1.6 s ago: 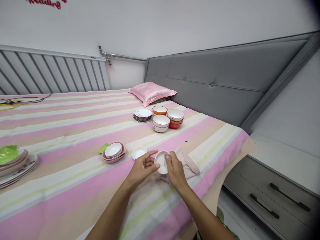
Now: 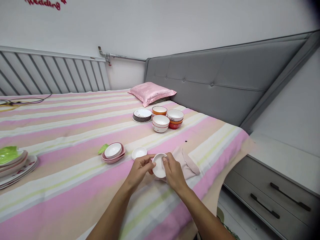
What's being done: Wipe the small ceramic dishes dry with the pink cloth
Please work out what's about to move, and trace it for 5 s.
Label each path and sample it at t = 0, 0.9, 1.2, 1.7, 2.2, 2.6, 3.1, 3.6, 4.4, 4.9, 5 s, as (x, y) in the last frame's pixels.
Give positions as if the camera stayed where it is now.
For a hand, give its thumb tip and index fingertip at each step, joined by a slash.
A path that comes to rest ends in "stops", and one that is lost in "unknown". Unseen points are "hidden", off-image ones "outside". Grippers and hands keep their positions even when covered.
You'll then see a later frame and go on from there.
small white ceramic dish: (160, 165) (162, 160) (160, 156) (160, 157) (165, 161) (162, 160) (147, 152) (139, 153) stops
pink cloth: (183, 165) (183, 165) (182, 165) (178, 165) (182, 165) (183, 164) (180, 167) (179, 168) stops
left hand: (156, 162)/(160, 155) (163, 163)/(162, 153) (160, 160)/(158, 149) (161, 160)/(160, 152) (167, 169)/(167, 155) (162, 167)/(161, 153) (147, 154)/(147, 149) (138, 154)/(137, 152) (127, 152)/(126, 148) (114, 155)/(118, 157) (114, 153)/(117, 154)
right hand: (165, 158)/(163, 162) (165, 156)/(165, 156) (162, 158)/(166, 156) (171, 151)/(176, 154) (167, 158)/(167, 153) (163, 164)/(158, 163) (173, 160)/(167, 159) (172, 160)/(167, 159) (170, 161)/(166, 160) stops

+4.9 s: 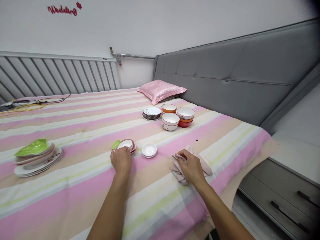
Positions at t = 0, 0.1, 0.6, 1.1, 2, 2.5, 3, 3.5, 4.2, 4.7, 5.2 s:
small white ceramic dish: (126, 145) (125, 145) (146, 144) (169, 158) (176, 162) (174, 156) (173, 155) (177, 159) (176, 165) (174, 155) (169, 151)
pink cloth: (189, 166) (189, 166) (185, 165) (187, 161) (189, 163) (188, 162) (188, 162) (197, 162) (197, 162) (197, 162) (194, 161)
left hand: (127, 150)/(130, 152) (126, 148)/(129, 149) (144, 143)/(146, 143) (165, 156)/(167, 154) (177, 162)/(179, 160) (167, 156)/(168, 155) (167, 155)/(168, 154) (172, 157)/(174, 161) (173, 159)/(173, 163) (165, 155)/(167, 151) (159, 152)/(163, 145)
right hand: (180, 158)/(177, 158) (180, 157)/(178, 157) (184, 151)/(183, 153) (174, 155)/(172, 151) (182, 151)/(176, 155) (186, 148)/(177, 151) (188, 149)/(185, 149) (183, 154)/(177, 146) (180, 152)/(171, 153) (184, 149)/(176, 149) (173, 156)/(177, 141)

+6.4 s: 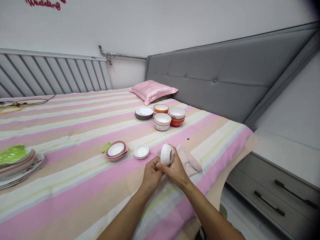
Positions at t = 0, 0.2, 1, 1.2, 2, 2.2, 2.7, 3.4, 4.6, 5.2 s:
small white ceramic dish: (166, 155) (166, 155) (158, 159) (155, 156) (156, 160) (162, 169) (162, 165) (161, 162) (171, 164) (159, 152)
pink cloth: (186, 161) (186, 161) (180, 159) (176, 158) (168, 160) (172, 161) (182, 161) (176, 161) (185, 162) (178, 162)
left hand: (169, 165)/(166, 166) (170, 167)/(169, 166) (164, 159)/(165, 156) (159, 155)/(162, 150) (154, 153)/(159, 153) (163, 161)/(166, 165) (169, 164)/(169, 165) (165, 161)/(168, 159) (172, 175)/(177, 165) (157, 158)/(156, 146)
right hand: (158, 163)/(165, 145) (158, 163)/(166, 145) (161, 169)/(161, 143) (163, 165)/(166, 141) (174, 149)/(172, 155) (178, 148)/(174, 150) (168, 152)/(161, 150) (172, 150)/(165, 151) (174, 146)/(176, 157) (171, 148)/(166, 154)

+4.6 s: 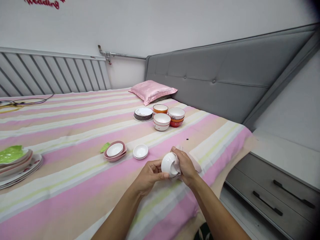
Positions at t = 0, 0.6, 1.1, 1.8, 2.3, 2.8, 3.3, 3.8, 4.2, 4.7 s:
small white ceramic dish: (170, 165) (158, 152) (156, 150) (158, 157) (159, 153) (159, 154) (163, 164) (164, 167) (159, 161) (156, 155)
pink cloth: (184, 163) (177, 163) stops
left hand: (171, 176)/(176, 166) (155, 159)/(155, 147) (156, 157)/(156, 148) (160, 169)/(156, 145) (164, 162)/(152, 143) (164, 162)/(150, 144) (164, 179)/(163, 150) (167, 184)/(166, 152) (165, 175)/(160, 148) (161, 163)/(153, 144)
right hand: (173, 147)/(175, 157) (170, 149)/(165, 154) (164, 154)/(161, 154) (167, 152)/(162, 152) (166, 151)/(161, 149) (166, 151)/(160, 149) (169, 153)/(166, 155) (167, 155)/(163, 155) (166, 153)/(159, 152) (162, 156)/(155, 153)

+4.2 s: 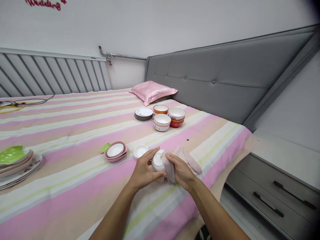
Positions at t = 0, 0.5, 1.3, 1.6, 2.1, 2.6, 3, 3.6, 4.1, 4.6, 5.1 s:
small white ceramic dish: (160, 161) (157, 156) (164, 161) (160, 156) (159, 153) (162, 160) (161, 157) (156, 153) (157, 158) (154, 163) (152, 163)
pink cloth: (179, 163) (180, 163) (181, 164) (178, 163) (178, 163) (177, 166) (177, 166) (177, 166) (177, 167) (173, 169) (172, 170)
left hand: (166, 175)/(161, 148) (162, 163)/(154, 144) (166, 172)/(160, 148) (165, 166)/(156, 146) (163, 162)/(152, 145) (163, 171)/(160, 147) (164, 168)/(157, 146) (162, 163)/(151, 143) (159, 170)/(153, 143) (145, 162)/(157, 149) (143, 152)/(160, 152)

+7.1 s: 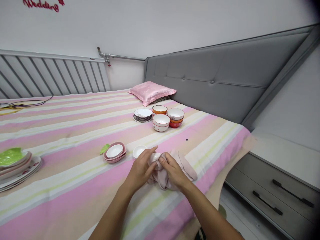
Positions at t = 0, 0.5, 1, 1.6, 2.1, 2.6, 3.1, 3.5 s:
small white ceramic dish: (156, 159) (159, 154) (158, 160) (157, 152) (155, 152) (161, 154) (162, 156) (159, 159)
pink cloth: (171, 170) (170, 169) (173, 168) (175, 165) (175, 164) (175, 166) (174, 169) (174, 169)
left hand: (155, 163)/(158, 147) (157, 158)/(156, 149) (153, 160)/(160, 152) (151, 150)/(159, 151) (153, 153)/(156, 151) (159, 156)/(160, 147) (161, 158)/(162, 148) (154, 155)/(158, 148)
right hand: (161, 157)/(163, 163) (167, 151)/(166, 156) (162, 158)/(160, 160) (161, 160)/(158, 158) (161, 164)/(157, 154) (168, 155)/(172, 146) (170, 156)/(167, 160) (164, 158)/(163, 160)

